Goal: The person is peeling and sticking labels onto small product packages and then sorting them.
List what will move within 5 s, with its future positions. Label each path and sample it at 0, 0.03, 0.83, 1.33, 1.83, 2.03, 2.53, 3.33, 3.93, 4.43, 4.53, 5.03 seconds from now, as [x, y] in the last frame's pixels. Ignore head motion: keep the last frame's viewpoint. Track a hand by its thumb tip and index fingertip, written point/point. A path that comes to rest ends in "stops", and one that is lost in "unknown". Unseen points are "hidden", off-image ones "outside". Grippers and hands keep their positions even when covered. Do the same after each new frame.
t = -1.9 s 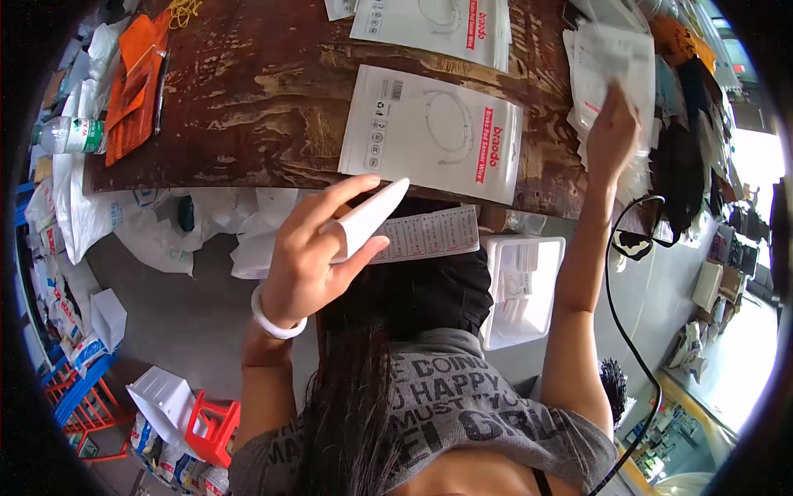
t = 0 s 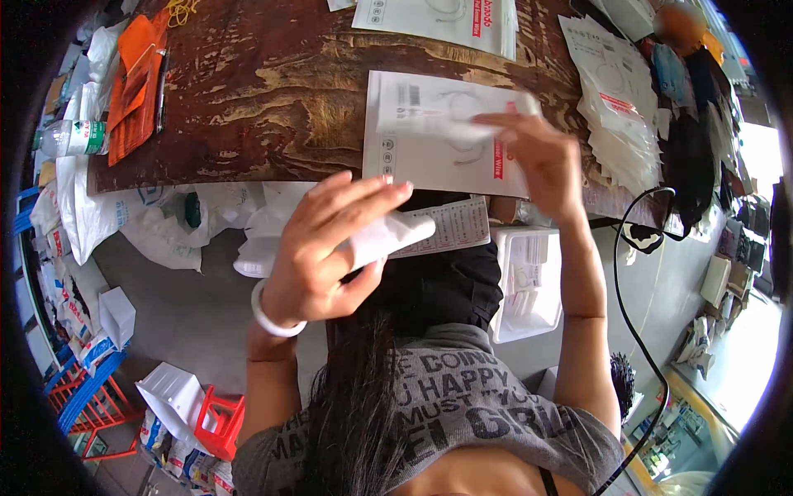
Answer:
long white label backing strip: [387, 236] [384, 237] [375, 219] [395, 212] [378, 220] [369, 226] [383, 232] [398, 204] [376, 202] [367, 210] [374, 205] [403, 222]
white cable pouch with red logo: [452, 114] [481, 95] [610, 71] [610, 71] [610, 71] [610, 71] hidden hidden hidden hidden hidden hidden
white cable pouch with red logo: [446, 146] [446, 146] [446, 146] [446, 146] [442, 127] [556, 28] [606, 73] [606, 73] hidden hidden hidden hidden
white cable pouch with red logo: hidden hidden hidden hidden hidden [444, 115] [444, 115] [444, 115] [607, 67] stops
white cable pouch with red logo: [436, 15] [436, 15] [436, 15] [436, 15] [436, 15] [436, 15] [436, 15] [436, 15] [436, 15] [431, 18] [434, 55] [474, 124]
small printed label: hidden hidden [433, 141] [409, 133] [415, 137] hidden hidden hidden hidden hidden hidden hidden
left hand: [377, 247]/[393, 227] [375, 250]/[393, 225] [375, 231]/[370, 218] [387, 224]/[388, 219] [385, 236]/[390, 217] [374, 242]/[378, 213] [387, 237]/[388, 224] [394, 222]/[387, 217] [377, 216]/[371, 203] [383, 230]/[378, 203] [385, 225]/[386, 192] [396, 232]/[406, 212]
right hand: [507, 142]/[499, 127] [534, 126]/[527, 116] [430, 152]/[438, 144] [426, 115]/[456, 88] [457, 159]/[443, 140] [586, 81]/[581, 75] [415, 224]/[414, 212] [454, 155]/[454, 111] [581, 47]/[597, 47] outside [379, 24]/outside [431, 215]/[434, 202]

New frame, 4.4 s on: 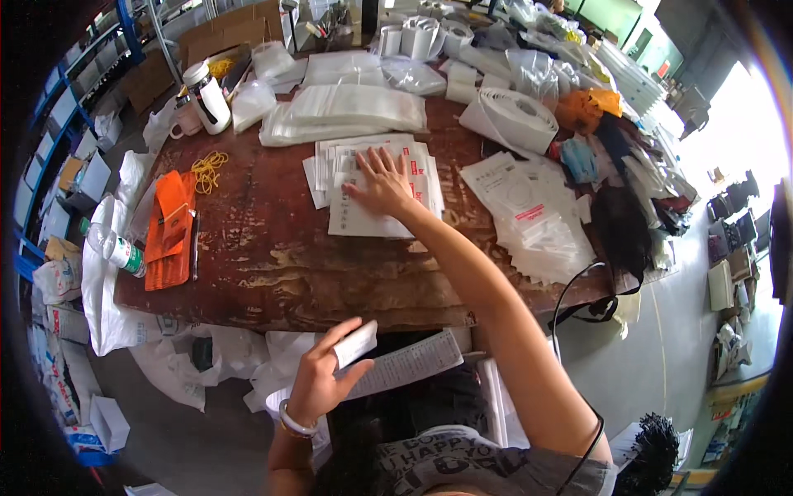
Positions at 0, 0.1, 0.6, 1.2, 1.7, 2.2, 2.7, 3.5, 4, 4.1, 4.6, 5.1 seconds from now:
long white label backing strip: [354, 345] [359, 341] [381, 351] [389, 352] [396, 343] [378, 352] [374, 346] [385, 355] [390, 349] [390, 349] [355, 345] [379, 334]
white cable pouch with red logo: [382, 201] [388, 230] [416, 277] [416, 277] [416, 277] [407, 280] [415, 221] [496, 200] [496, 200] [496, 200] hidden hidden
white cable pouch with red logo: hidden hidden hidden hidden hidden hidden [405, 282] [405, 282] [405, 282] [405, 282] [512, 179] [504, 204]
white cable pouch with red logo: hidden hidden [409, 226] [409, 226] [409, 226] [409, 226] [409, 226] [409, 226] [409, 226] [409, 226] [409, 226] [399, 280]
small printed label: hidden hidden hidden [405, 291] [400, 291] [386, 295] hidden hidden hidden hidden hidden hidden
left hand: [367, 357]/[361, 340] [369, 354]/[366, 332] [379, 361]/[383, 346] [379, 361]/[377, 357] [389, 352]/[390, 352] [374, 362]/[384, 347] [381, 355]/[382, 343] [375, 364]/[374, 357] [383, 358]/[385, 357] [384, 360]/[384, 355] [368, 353]/[371, 334] [381, 345]/[385, 328]
right hand: [346, 186]/[362, 149] [349, 209]/[363, 169] [397, 343]/[398, 333] [410, 295]/[413, 290] [412, 277]/[429, 249] [430, 313]/[414, 292] [462, 249]/[457, 241] [397, 300]/[405, 295] [397, 280]/[416, 236] [411, 292]/[413, 249] [505, 200]/[509, 192] [402, 298]/[396, 280]

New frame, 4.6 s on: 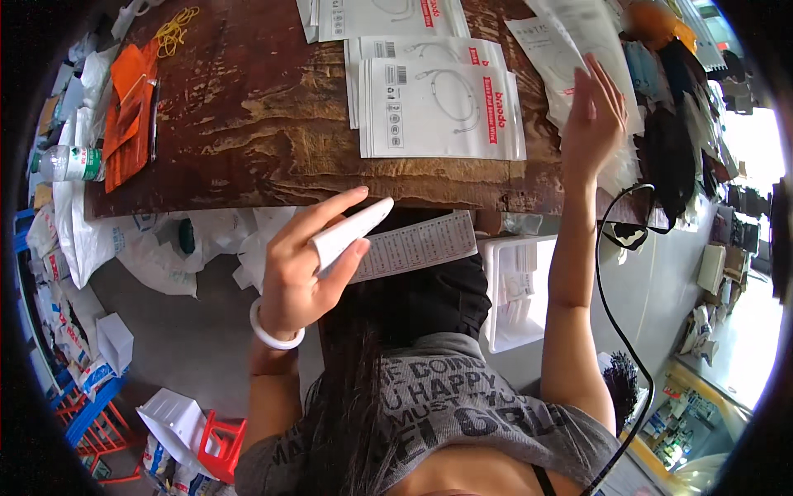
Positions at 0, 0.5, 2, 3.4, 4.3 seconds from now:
long white label backing strip: [349, 232] [382, 215] [367, 219] [376, 223] [365, 230]
white cable pouch with red logo: [585, 56] [568, 80] [568, 80] hidden hidden
white cable pouch with red logo: [444, 109] [416, 144] [417, 150] [562, 79] hidden
white cable pouch with red logo: hidden hidden hidden [411, 138] [559, 83]
left hand: [366, 244]/[371, 218] [383, 229]/[391, 208] [363, 238]/[353, 229] [373, 242]/[362, 239] [365, 245]/[362, 228]
right hand: [567, 77]/[572, 69] [417, 169]/[413, 144] [437, 186]/[423, 169] [463, 131]/[453, 132] [398, 213]/[404, 204]

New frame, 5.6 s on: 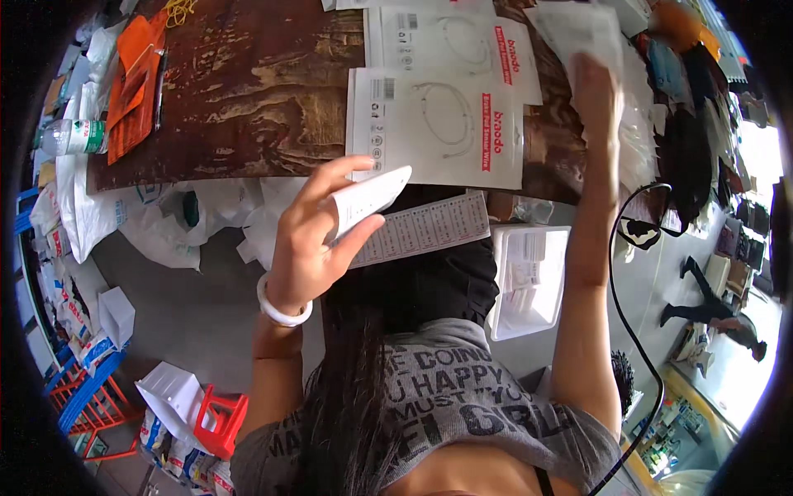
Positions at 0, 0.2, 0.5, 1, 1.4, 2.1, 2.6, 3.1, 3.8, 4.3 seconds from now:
long white label backing strip: [367, 198] [374, 207] [360, 207] [391, 209] [377, 199] [364, 210] [357, 219] [389, 207] [355, 190] [377, 202]
white cable pouch with red logo: [436, 126] [436, 126] [436, 126] [436, 126] [432, 124] [571, 49] [571, 49] [571, 49] hidden hidden
white cable pouch with red logo: hidden hidden hidden hidden hidden [422, 125] [422, 125] [422, 125] [606, 53] [589, 62]
white cable pouch with red logo: [458, 47] [458, 47] [458, 47] [458, 47] [458, 47] [458, 47] [458, 47] [458, 47] [458, 47] [433, 97]
small printed label: hidden hidden [399, 166] [399, 141] [405, 135] hidden hidden hidden hidden hidden
small printed label: hidden hidden hidden hidden hidden hidden [369, 206] [398, 141] hidden hidden
left hand: [378, 217]/[376, 193] [380, 220]/[382, 200] [364, 234]/[361, 221] [382, 228]/[382, 225] [372, 219]/[365, 207] [374, 223]/[375, 198] [364, 245]/[361, 223] [377, 231]/[377, 222] [362, 216]/[354, 188] [378, 214]/[387, 192]
right hand: [584, 55]/[585, 50] [491, 113]/[484, 92] [407, 166]/[416, 154] [423, 113]/[456, 78] [461, 164]/[448, 142] [413, 179]/[402, 153] [389, 200]/[392, 185] [400, 136]/[413, 117] [587, 60]/[590, 39] [421, 161]/[417, 133]

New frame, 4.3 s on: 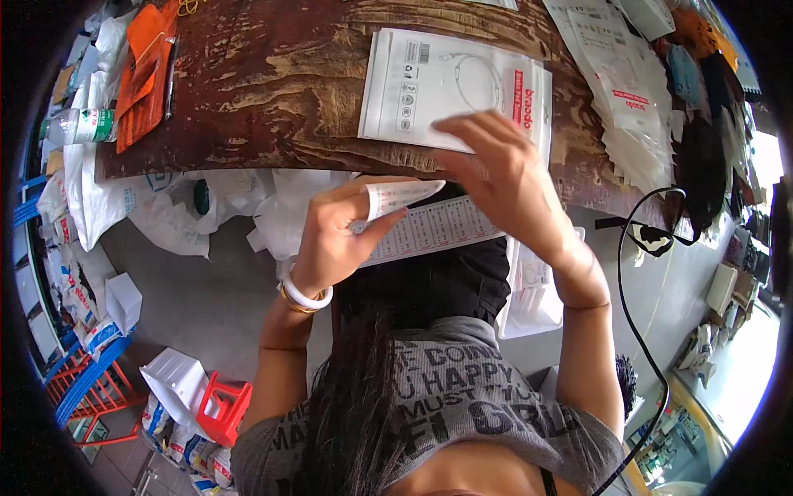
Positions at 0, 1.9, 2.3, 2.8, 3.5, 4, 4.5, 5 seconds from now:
long white label backing strip: [399, 196] [397, 211] [379, 208] [404, 193] [385, 186] [381, 193] [376, 203] [380, 222]
white cable pouch with red logo: [463, 94] [598, 51] [598, 51] [598, 51] [598, 51] [598, 51] hidden hidden
white cable pouch with red logo: hidden [451, 110] [451, 110] [451, 110] [449, 118] [466, 81] [598, 60] [598, 60]
small printed label: hidden hidden [431, 129] [414, 125] [421, 132] hidden hidden hidden
left hand: [399, 208]/[410, 187] [397, 219]/[401, 194] [378, 221]/[371, 206] [391, 216]/[379, 213] [367, 206]/[368, 196] [371, 208]/[374, 187] [382, 214]/[383, 192] [392, 243]/[385, 222]
right hand: [445, 158]/[442, 129] [424, 207]/[419, 182] [431, 142]/[444, 134] [453, 96]/[493, 59] [468, 165]/[456, 134] [523, 127]/[516, 115] [493, 118]/[489, 98] [408, 225]/[410, 199]

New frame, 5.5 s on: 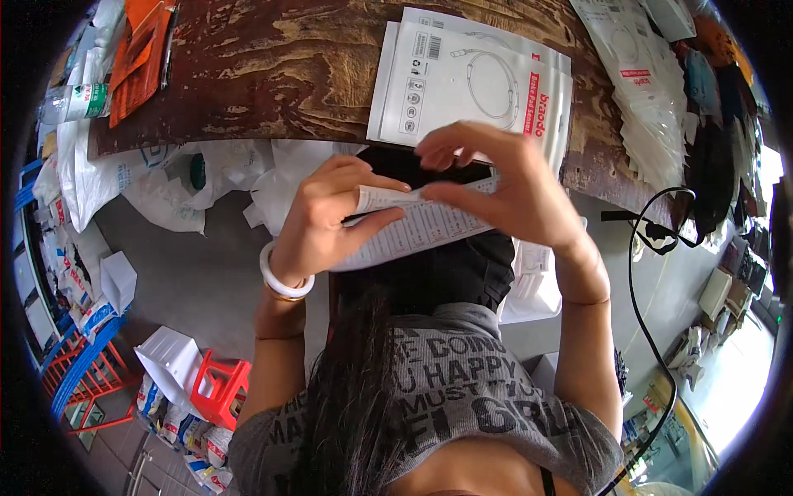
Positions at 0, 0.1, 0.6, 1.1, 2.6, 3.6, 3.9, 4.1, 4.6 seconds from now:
long white label backing strip: [387, 198] [398, 202] [420, 192] [423, 174] [410, 181] [403, 168] [389, 166] [402, 178] [404, 187]
white cable pouch with red logo: hidden hidden hidden hidden [480, 85] [626, 42] [636, 60] stops
left hand: [397, 217]/[403, 193] [404, 218]/[403, 196] [410, 215]/[400, 197] [411, 191]/[419, 178] [402, 196]/[402, 181] [403, 183]/[408, 159] [403, 183]/[402, 156] [408, 188]/[408, 169] [392, 209]/[376, 195]
right hand: [429, 193]/[434, 165] [417, 209]/[417, 180] [456, 106]/[468, 99] [495, 75]/[531, 30] [469, 110]/[481, 101] [623, 74]/[614, 64] [575, 60]/[575, 47] [428, 178]/[422, 152] [448, 111]/[459, 104]

